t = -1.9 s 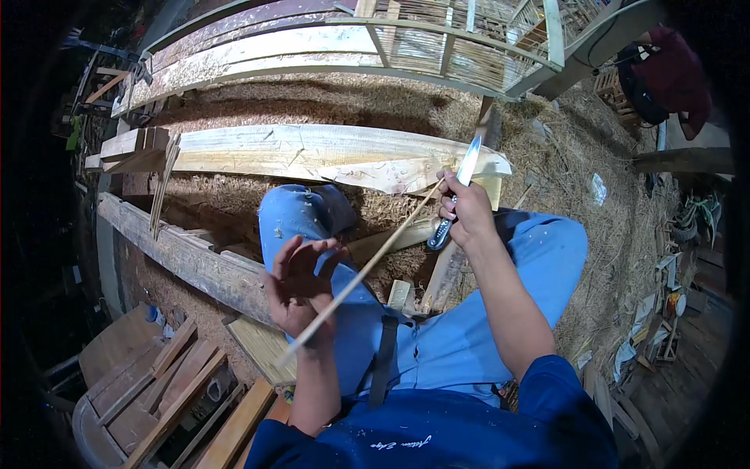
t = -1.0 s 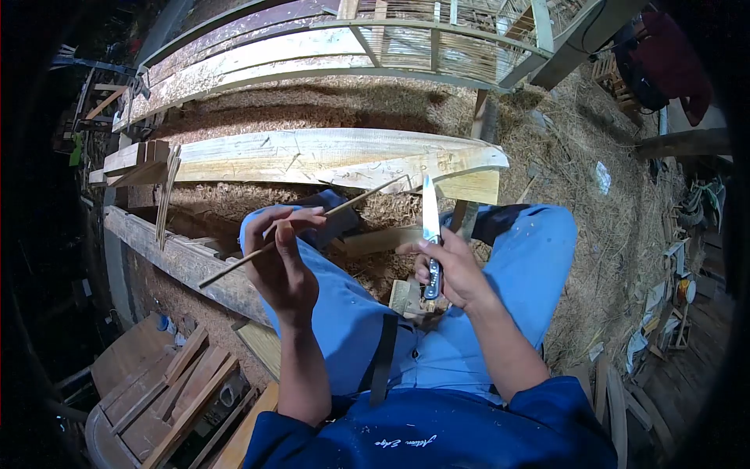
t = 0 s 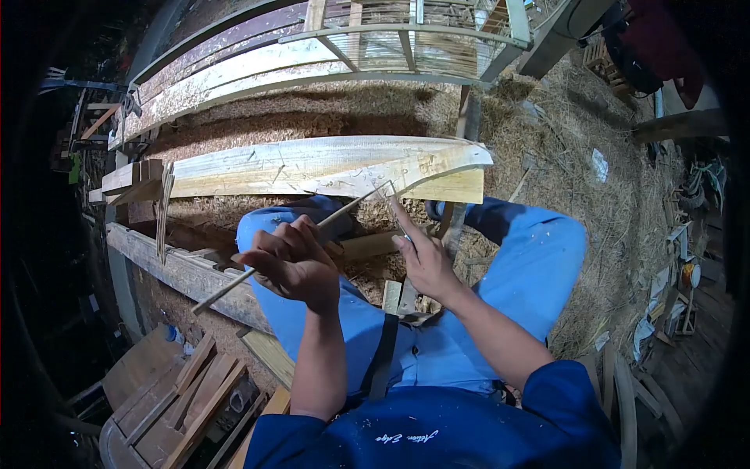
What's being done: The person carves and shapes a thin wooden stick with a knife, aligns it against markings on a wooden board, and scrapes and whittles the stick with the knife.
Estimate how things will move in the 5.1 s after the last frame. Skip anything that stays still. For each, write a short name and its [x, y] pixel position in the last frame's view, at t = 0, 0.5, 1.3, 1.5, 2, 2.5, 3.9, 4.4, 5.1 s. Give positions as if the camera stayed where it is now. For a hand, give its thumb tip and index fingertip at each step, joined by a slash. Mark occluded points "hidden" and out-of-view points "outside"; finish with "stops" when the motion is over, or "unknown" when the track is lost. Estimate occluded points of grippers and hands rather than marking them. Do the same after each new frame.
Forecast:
thin wooden stick: [321, 224] [323, 216] [326, 214] [329, 214] [339, 207] [333, 213] [333, 213] [331, 215] [325, 212]
left hand: [238, 260]/[282, 260] [245, 247]/[290, 246] [250, 239]/[295, 237] [254, 247]/[295, 242] [264, 260]/[300, 232] [243, 273]/[296, 244] [249, 279]/[294, 247] [251, 274]/[288, 237] [241, 267]/[286, 244]

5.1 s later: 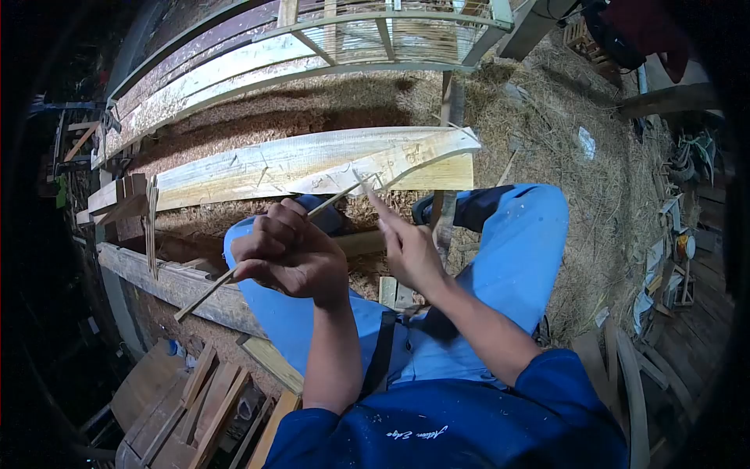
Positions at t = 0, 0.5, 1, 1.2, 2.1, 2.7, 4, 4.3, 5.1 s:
thin wooden stick: [312, 213] [308, 219] [303, 220] [309, 217] [304, 227] [300, 227] [302, 221] [300, 221] [308, 225]
left hand: [230, 279]/[274, 251] [230, 281]/[272, 254] [224, 293]/[268, 255] [225, 293]/[257, 255] [221, 292]/[267, 271] [216, 290]/[263, 267] [219, 280]/[268, 251] [213, 279]/[262, 257] [224, 289]/[262, 255]

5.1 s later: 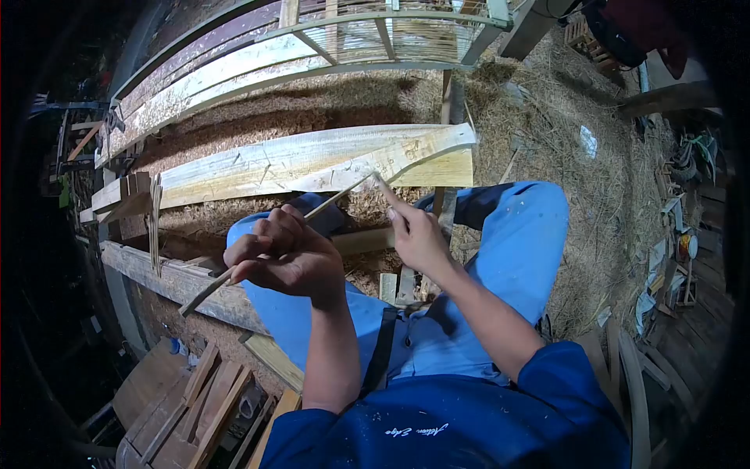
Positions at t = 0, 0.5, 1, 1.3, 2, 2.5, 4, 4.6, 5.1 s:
left hand: [226, 278]/[263, 246] [221, 278]/[264, 241] [233, 282]/[275, 247] [231, 285]/[268, 248] [234, 301]/[286, 257] [236, 311]/[288, 266] [238, 310]/[292, 268] [231, 308]/[290, 267] [229, 304]/[291, 264]

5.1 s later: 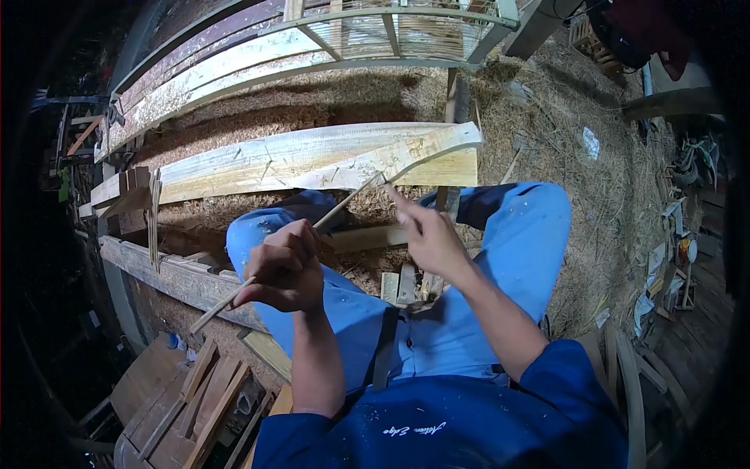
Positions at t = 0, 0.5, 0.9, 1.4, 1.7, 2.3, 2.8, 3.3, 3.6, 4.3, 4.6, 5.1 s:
thin wooden stick: [316, 225] [329, 223] [335, 224] [302, 212] [296, 217] [293, 217] [293, 217] [291, 218] [310, 223] [372, 228] [364, 241] [370, 239]
knife with dark handle: [396, 202] [394, 202] [398, 198] [415, 172] [417, 169] [424, 170] [425, 172] [426, 171] [438, 162] [438, 178] [412, 210] [380, 208]
left hand: [230, 306]/[294, 265] [243, 312]/[305, 275] [250, 318]/[312, 275] [201, 247]/[238, 244] [206, 248]/[237, 243] [206, 250]/[237, 244] [206, 250]/[235, 243] [206, 249]/[232, 241] [200, 273]/[207, 263] [353, 265]/[360, 263] [365, 233]/[375, 235] [370, 217]/[385, 227]
right hand: [404, 214]/[391, 185] [406, 218]/[390, 190] [416, 207]/[399, 182] [414, 172]/[408, 187] [408, 172]/[399, 184] [408, 170]/[396, 179] [411, 170]/[392, 177] [412, 171]/[394, 176] [424, 160]/[409, 166] [438, 167]/[413, 160] [416, 225]/[401, 194] [397, 220]/[384, 197]

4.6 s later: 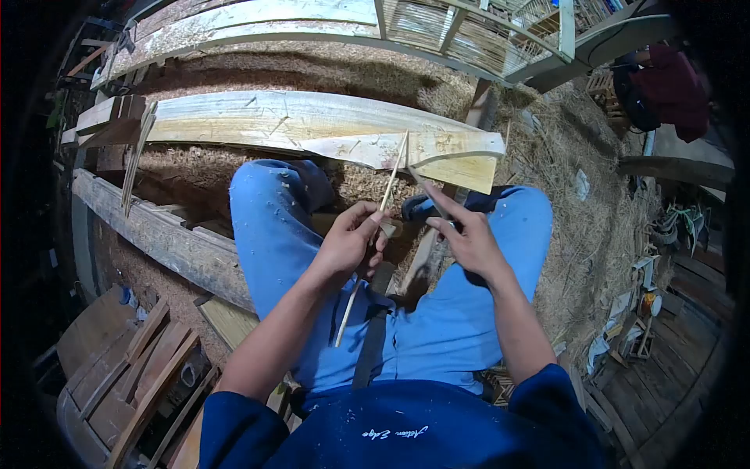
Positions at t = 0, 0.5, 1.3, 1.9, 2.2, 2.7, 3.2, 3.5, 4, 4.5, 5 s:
thin wooden stick: [377, 220] [379, 221] [381, 228] [377, 236] [375, 236] [371, 235] [367, 247] [310, 269] [275, 295] [277, 292] [284, 311]
knife with dark handle: [436, 199] [399, 191] [403, 194] [404, 197] [410, 188] [402, 193] [409, 190] [360, 220] [288, 257] [286, 259] [293, 254]
left hand: [382, 212]/[390, 217] [385, 198]/[397, 212] [391, 202]/[394, 187] [389, 204]/[391, 189] [388, 206]/[393, 191] [384, 204]/[391, 191] [377, 223]/[382, 203] [314, 247]/[317, 225] [273, 279]/[280, 269] [279, 279]/[282, 265] [282, 307]/[285, 293]
right hand: [435, 216]/[430, 181] [413, 207]/[405, 181] [413, 212]/[399, 181] [417, 210]/[398, 185] [417, 201]/[402, 178] [416, 205]/[398, 182] [414, 203]/[406, 176] [363, 237]/[355, 207] [290, 268]/[292, 253] [288, 265]/[294, 260] [295, 261]/[302, 258]

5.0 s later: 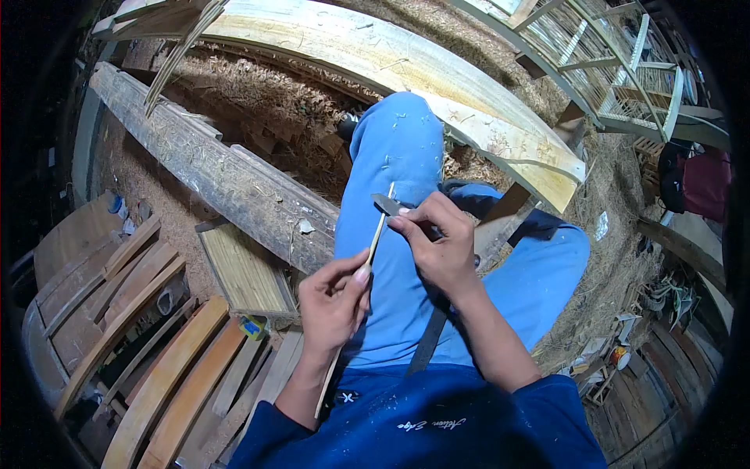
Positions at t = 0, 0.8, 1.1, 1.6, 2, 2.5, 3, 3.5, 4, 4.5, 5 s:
thin wooden stick: [363, 276] [365, 245] [366, 251] [374, 248] [375, 241] [368, 281] [371, 245] [376, 234] [367, 276] [366, 244] [367, 242]
knife with dark handle: [398, 212] [388, 224] [387, 222] [405, 205] [400, 208] [406, 197] [400, 202] [398, 203] [406, 188] [403, 198] [392, 205]
left hand: [365, 270]/[368, 254] [369, 233]/[373, 221] [369, 242]/[370, 226] [380, 233]/[385, 221] [377, 227]/[382, 212] [370, 266]/[377, 251] [378, 225]/[385, 214] [381, 210]/[389, 202] [370, 262]/[377, 248] [372, 226]/[380, 213] [373, 221]/[380, 207]
right hand: [398, 221]/[409, 220] [390, 231]/[402, 230] [392, 232]/[404, 232] [404, 214]/[414, 214] [402, 215]/[410, 214] [407, 206]/[416, 206] [401, 210]/[411, 210] [400, 211]/[411, 211] [408, 198]/[418, 201] [401, 204]/[412, 207] [393, 213]/[404, 213]

